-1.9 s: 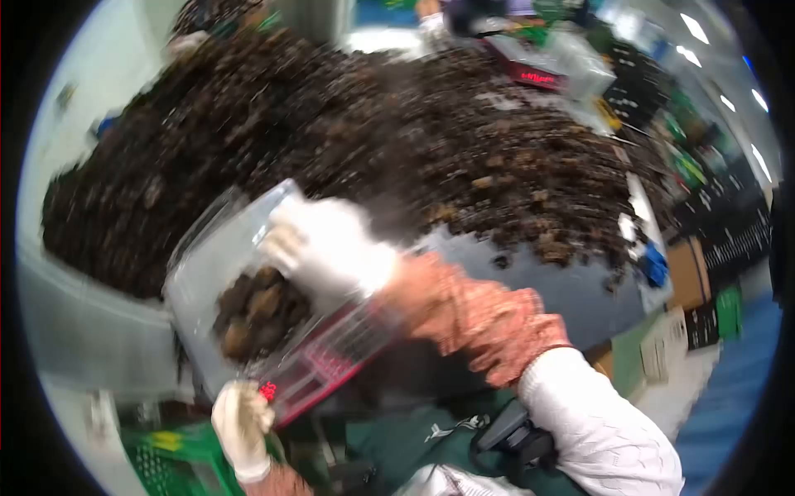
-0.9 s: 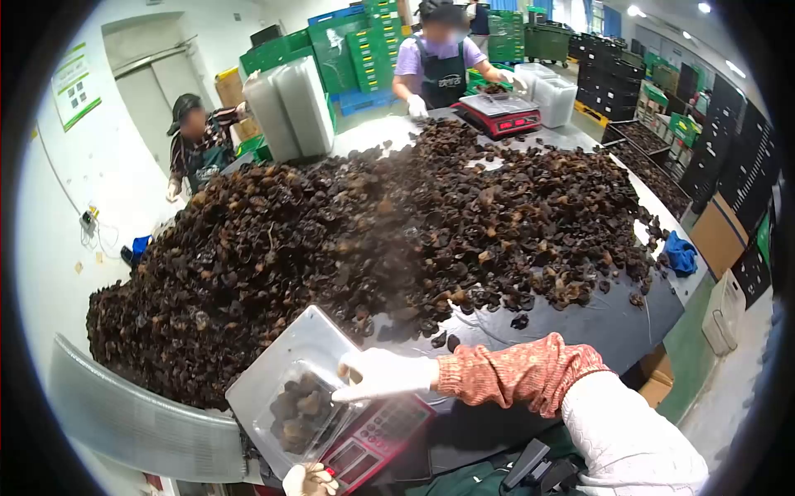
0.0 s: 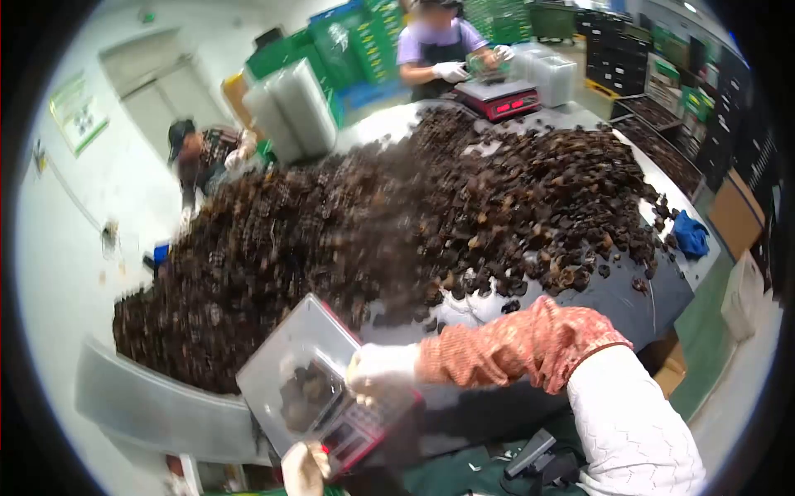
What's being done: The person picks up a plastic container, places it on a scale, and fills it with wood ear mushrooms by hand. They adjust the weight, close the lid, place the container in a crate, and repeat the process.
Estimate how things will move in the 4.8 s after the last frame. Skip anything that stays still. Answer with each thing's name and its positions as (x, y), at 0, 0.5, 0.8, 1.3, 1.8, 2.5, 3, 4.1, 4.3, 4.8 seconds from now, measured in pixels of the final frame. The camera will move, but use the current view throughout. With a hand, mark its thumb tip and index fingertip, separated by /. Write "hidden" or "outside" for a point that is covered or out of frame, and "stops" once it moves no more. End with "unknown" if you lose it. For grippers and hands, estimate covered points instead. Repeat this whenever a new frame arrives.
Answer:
clear plastic clamshell container: (311, 399) (293, 415) outside outside stops
left hand: (302, 448)/(317, 447) outside/(283, 473) outside outside unknown
right hand: (346, 387)/(361, 395) (323, 429)/(317, 424) (295, 482)/(277, 472) (401, 371)/(391, 364) (421, 362)/(413, 361) (488, 334)/(474, 337) (487, 337)/(474, 338) (482, 331)/(467, 336) (478, 333)/(464, 337) (511, 331)/(496, 334)

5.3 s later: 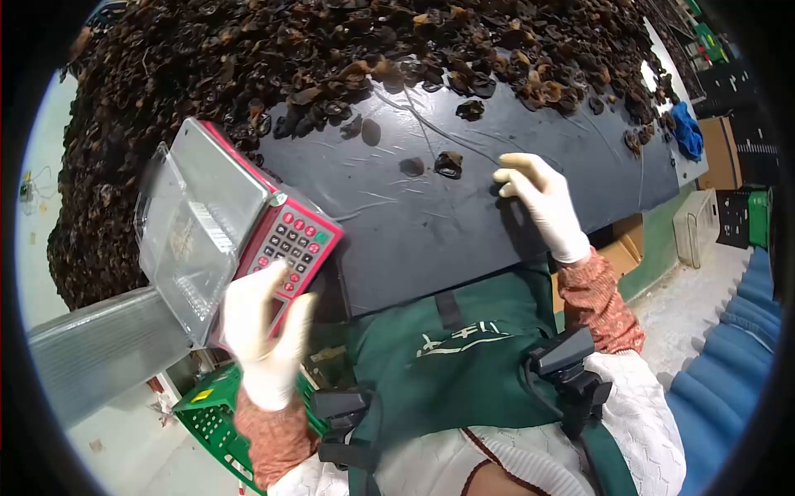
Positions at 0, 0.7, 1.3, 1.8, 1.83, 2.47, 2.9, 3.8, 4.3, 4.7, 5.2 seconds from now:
left hand: (300, 300)/(281, 267) (407, 206)/(403, 189) (346, 212)/(351, 197) (434, 206)/(429, 179) (433, 206)/(430, 181) (426, 207)/(436, 184) (429, 206)/(434, 183) (461, 231)/(437, 167) (455, 227)/(447, 186) stops
right hand: (511, 176)/(501, 164) (450, 185)/(451, 159) (389, 284)/(373, 251) (600, 202)/(624, 181) (578, 200)/(600, 173) (564, 108)/(586, 83) (533, 157)/(532, 145) (493, 162)/(487, 138) (478, 141)/(467, 129) (429, 150)/(433, 142) (623, 183)/(618, 173)

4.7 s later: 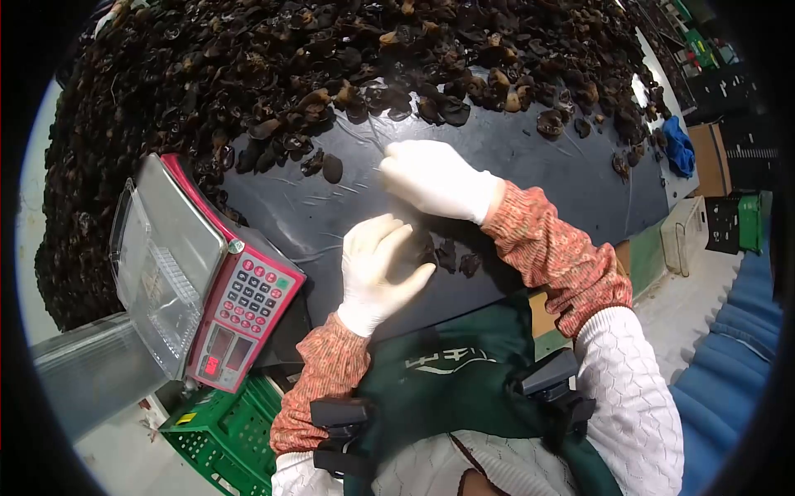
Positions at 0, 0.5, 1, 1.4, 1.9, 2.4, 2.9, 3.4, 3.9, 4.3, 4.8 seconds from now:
left hand: (419, 265)/(409, 229) (417, 265)/(410, 228) (429, 276)/(423, 222) (425, 272)/(437, 247) (424, 272)/(436, 242) (425, 274)/(433, 247) (434, 279)/(436, 250) (431, 278)/(437, 249) (431, 279)/(436, 251) (431, 276)/(435, 249) (431, 273)/(433, 245)
right hand: (393, 187)/(398, 178) (608, 214)/(603, 204) (475, 267)/(477, 255) (620, 228)/(627, 226) (616, 212)/(619, 210) (550, 232)/(568, 207) (603, 242)/(631, 222) (488, 212)/(506, 162) (613, 225)/(641, 211) (608, 81)/(632, 63) (426, 138)/(418, 110)

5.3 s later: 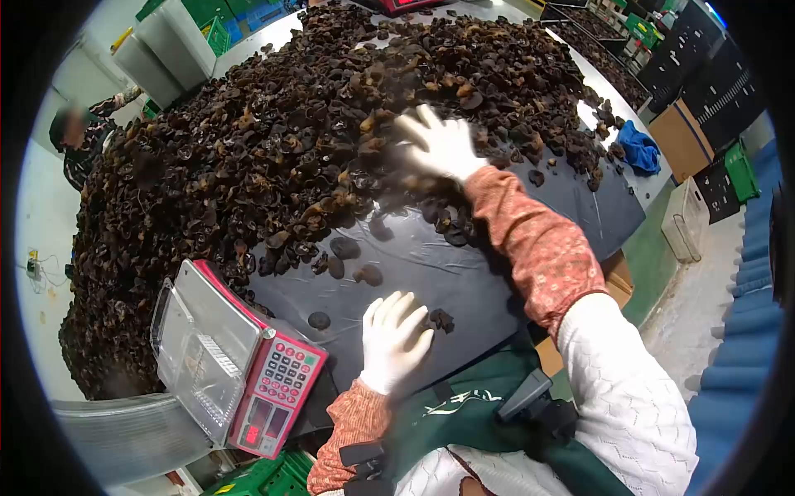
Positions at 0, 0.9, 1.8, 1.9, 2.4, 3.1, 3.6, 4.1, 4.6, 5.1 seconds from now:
large handful of wood ear mushrooms: hidden hidden hidden hidden (405, 335) (397, 335) (385, 332) (377, 344) (380, 349) (376, 312)
left hand: (425, 334)/(424, 311) (424, 332)/(423, 309) (420, 352)/(419, 328) (420, 352)/(415, 322) (407, 355)/(372, 330) (409, 355)/(361, 320) (410, 352)/(346, 320) (408, 351)/(337, 326) (403, 352)/(334, 336) (409, 350)/(338, 324)
right hand: (405, 152)/(405, 121) (338, 264)/(320, 239) (480, 261)/(490, 225) (441, 315)/(443, 280) (495, 276)/(511, 240) (405, 333)/(389, 302) (385, 302)/(376, 272) (361, 329)/(342, 306) (341, 331)/(326, 325) (426, 323)/(407, 297)

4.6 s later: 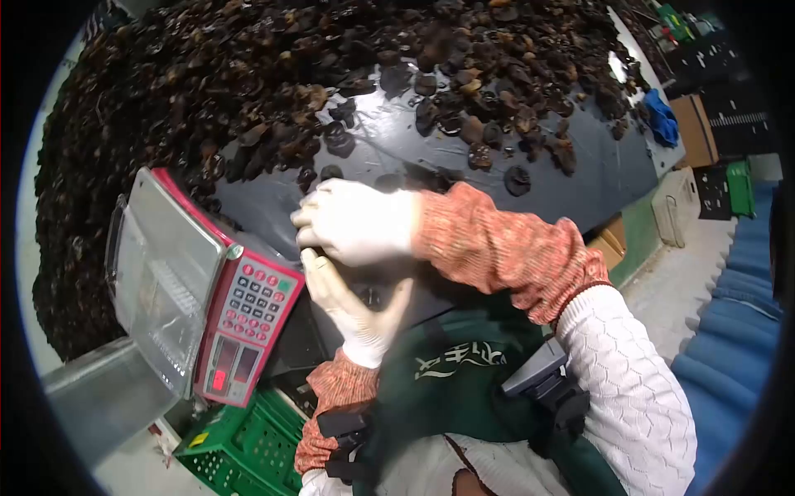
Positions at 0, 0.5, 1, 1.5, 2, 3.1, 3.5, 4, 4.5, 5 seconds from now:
large handful of wood ear mushrooms: (373, 275) (372, 228) (390, 230) (381, 222) (385, 231) (158, 311) (161, 332) (172, 310) stops
small handful of wood ear mushrooms: hidden hidden hidden hidden hidden hidden hidden (352, 207) (349, 219) (272, 181)
left hand: (400, 280)/(319, 256) (407, 278)/(324, 240) (405, 279)/(317, 243) (395, 273)/(340, 218) (421, 275)/(385, 230) (162, 336)/(103, 334) (168, 348)/(123, 324) (132, 336)/(109, 309) (132, 336)/(112, 320) (141, 374)/(122, 365)
right hand: (325, 250)/(307, 241) (438, 245)/(419, 210) (462, 231)/(457, 175) (435, 245)/(411, 178) (421, 245)/(403, 184) (154, 335)/(107, 316) (150, 342)/(129, 321) (437, 122)/(422, 105) (351, 255)/(330, 193) (254, 194)/(234, 185)

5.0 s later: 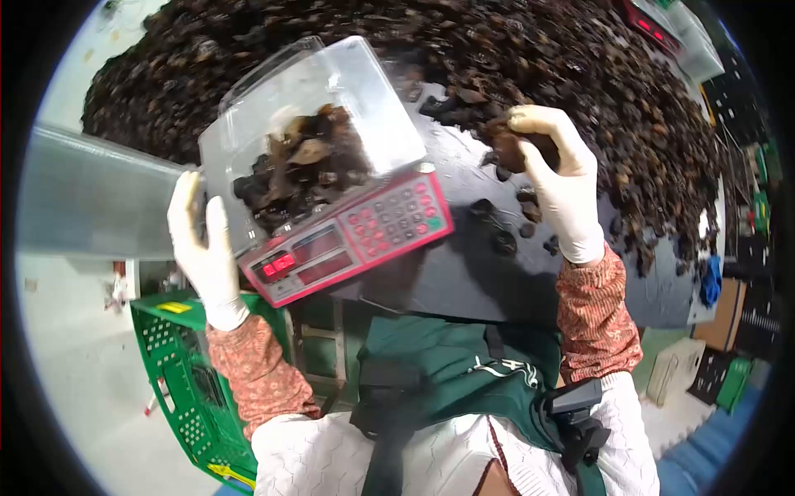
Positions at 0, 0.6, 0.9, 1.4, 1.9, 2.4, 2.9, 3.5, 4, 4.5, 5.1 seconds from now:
clear plastic clamshell container: (293, 149) (293, 149) (293, 149) (293, 151) (298, 167) (300, 163) (225, 241) (188, 395) (242, 389) (215, 409) (215, 409)
large handful of wood ear mushrooms: (298, 167) (298, 167) (298, 167) (292, 173) (295, 169) (298, 167) (223, 245) (188, 396) (244, 390) (215, 409) (215, 409)
small handful of wood ear mushrooms: (515, 145) (327, 163) (327, 163) (332, 165) (322, 154) (307, 160) (221, 276) hidden hidden hidden hidden
left hand: (211, 201)/(193, 176) (200, 227)/(178, 202) (184, 249)/(183, 228) (246, 240)/(276, 249) (252, 244)/(280, 250) (268, 257)/(284, 261) (193, 346)/(178, 294) (187, 423)/(193, 413) (241, 402)/(251, 404) (90, 328)/(76, 333) unknown
right hand: (518, 144)/(514, 127) (305, 121)/(273, 90) (455, 68)/(433, 55) (346, 23)/(327, 37) (362, 154)/(369, 160) (366, 163)/(371, 162) (280, 265)/(275, 253) (278, 264)/(270, 232) (339, 239)/(334, 226) (390, 242)/(374, 231) (476, 224)/(455, 214)

